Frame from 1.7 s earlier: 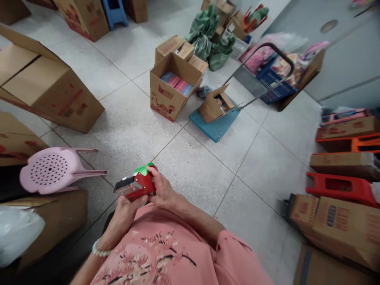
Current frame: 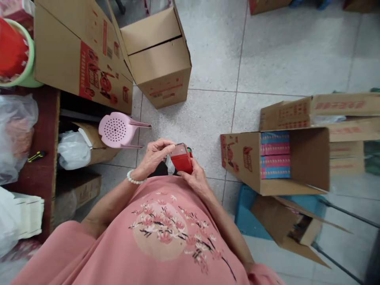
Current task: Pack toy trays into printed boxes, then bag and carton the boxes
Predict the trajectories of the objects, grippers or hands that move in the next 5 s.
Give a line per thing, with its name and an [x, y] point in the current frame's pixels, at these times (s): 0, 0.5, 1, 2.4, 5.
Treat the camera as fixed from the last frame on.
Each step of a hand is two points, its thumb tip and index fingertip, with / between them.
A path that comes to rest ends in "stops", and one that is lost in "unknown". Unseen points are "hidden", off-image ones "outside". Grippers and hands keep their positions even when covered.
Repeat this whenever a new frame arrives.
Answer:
red tape dispenser with green tape roll: [182, 159] [196, 144] [184, 119] [233, 43] hidden
left hand: [176, 147]/[175, 147] [180, 127]/[181, 128] [165, 99]/[167, 103] [137, 75]/[115, 71] [165, 70]/[157, 86]

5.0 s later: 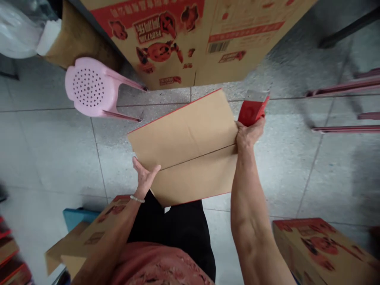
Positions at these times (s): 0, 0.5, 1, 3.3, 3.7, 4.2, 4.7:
red tape dispenser with green tape roll: hidden hidden [255, 111] [234, 164] [216, 176] [200, 185] [200, 188]
brown cardboard carton with red print: [187, 150] [189, 149] [186, 151] [221, 146] stops
left hand: [159, 164]/[138, 152] [143, 156]/[142, 154] [142, 159]/[139, 157] [241, 189]/[227, 175] [223, 195]/[210, 181] [199, 193]/[196, 189] [199, 193]/[194, 192]

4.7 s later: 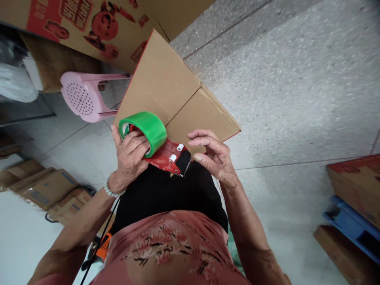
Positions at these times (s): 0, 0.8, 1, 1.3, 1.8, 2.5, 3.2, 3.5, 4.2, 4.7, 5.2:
red tape dispenser with green tape roll: [156, 146] [169, 149] [170, 148] [168, 149] [164, 155] [164, 153] [163, 152] [165, 155] [168, 154] [170, 157] [172, 157]
left hand: [151, 150]/[151, 151] [162, 152]/[166, 151] [166, 152]/[166, 151] [170, 156]/[163, 154] [165, 162]/[168, 156] [167, 161]/[161, 156] [166, 162]/[158, 157] [165, 160]/[158, 160] [167, 157]/[162, 158] [167, 162]/[163, 161] [174, 175]/[165, 160]
right hand: [191, 156]/[186, 144] [189, 141]/[182, 133] [191, 141]/[183, 134] [190, 147]/[182, 137] [177, 156]/[172, 151] [174, 156]/[171, 145] [170, 154]/[171, 143] [174, 146]/[175, 143] [177, 154]/[176, 142] [182, 141]/[180, 143] [190, 150]/[188, 151]

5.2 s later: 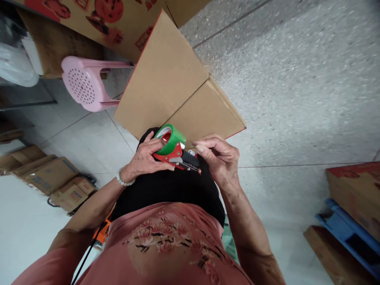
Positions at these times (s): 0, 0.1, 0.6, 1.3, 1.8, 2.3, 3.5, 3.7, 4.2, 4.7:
left hand: [175, 169]/[166, 153] [175, 168]/[167, 153] [176, 164]/[168, 150] [179, 167]/[162, 160] [177, 167]/[161, 159] [177, 168]/[162, 160] [174, 164]/[160, 158] [175, 165]/[160, 158] [177, 166]/[162, 160] [178, 165]/[163, 161]
right hand: [194, 144]/[192, 145] [195, 143]/[193, 144] [198, 140]/[194, 139] [215, 129]/[211, 127] [209, 139]/[208, 130] [209, 140]/[212, 127] [211, 130]/[211, 136] [213, 128]/[211, 130] [210, 129]/[208, 130] [214, 125]/[214, 128]

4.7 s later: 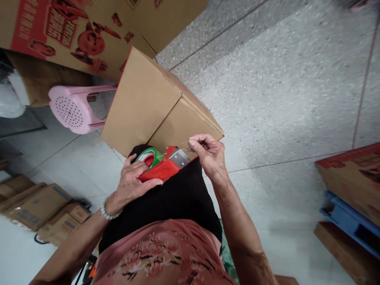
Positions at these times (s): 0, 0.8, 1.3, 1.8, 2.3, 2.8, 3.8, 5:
red tape dispenser with green tape roll: [160, 166] [132, 172] [124, 178] [127, 172] [127, 172] [129, 168] [142, 151] [142, 155]
brown cardboard carton with red print: [158, 110] [158, 110] [158, 110] [158, 110] [158, 110] [158, 110] [146, 126] [130, 135]
left hand: [162, 179]/[149, 176] [133, 186]/[127, 185] [116, 190]/[122, 181] [119, 183]/[122, 181] [126, 184]/[115, 183] [130, 181]/[121, 181] [144, 160]/[139, 163] [139, 167]/[140, 165]
right hand: [187, 138]/[190, 140] [239, 35]/[244, 41] [194, 72]/[199, 68] [186, 87]/[190, 84] [184, 91]/[189, 89] [195, 73]/[190, 73] [165, 91]/[174, 66] [154, 89]/[165, 66]

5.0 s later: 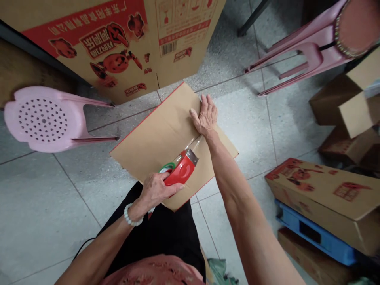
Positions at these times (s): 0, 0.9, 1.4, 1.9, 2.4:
red tape dispenser with green tape roll: [179, 170] [132, 202] [134, 196] [134, 197] [126, 195]
brown cardboard carton with red print: [173, 146] [171, 144] [169, 143] [169, 143] [158, 141]
left hand: [182, 184]/[173, 184] [130, 213]/[126, 213] [132, 206]/[126, 207] [130, 212]/[123, 212] [126, 200]/[119, 207]
right hand: [191, 110]/[202, 96] [192, 109]/[204, 99] [169, 139]/[178, 124] [158, 151]/[165, 134] [161, 150]/[167, 133]

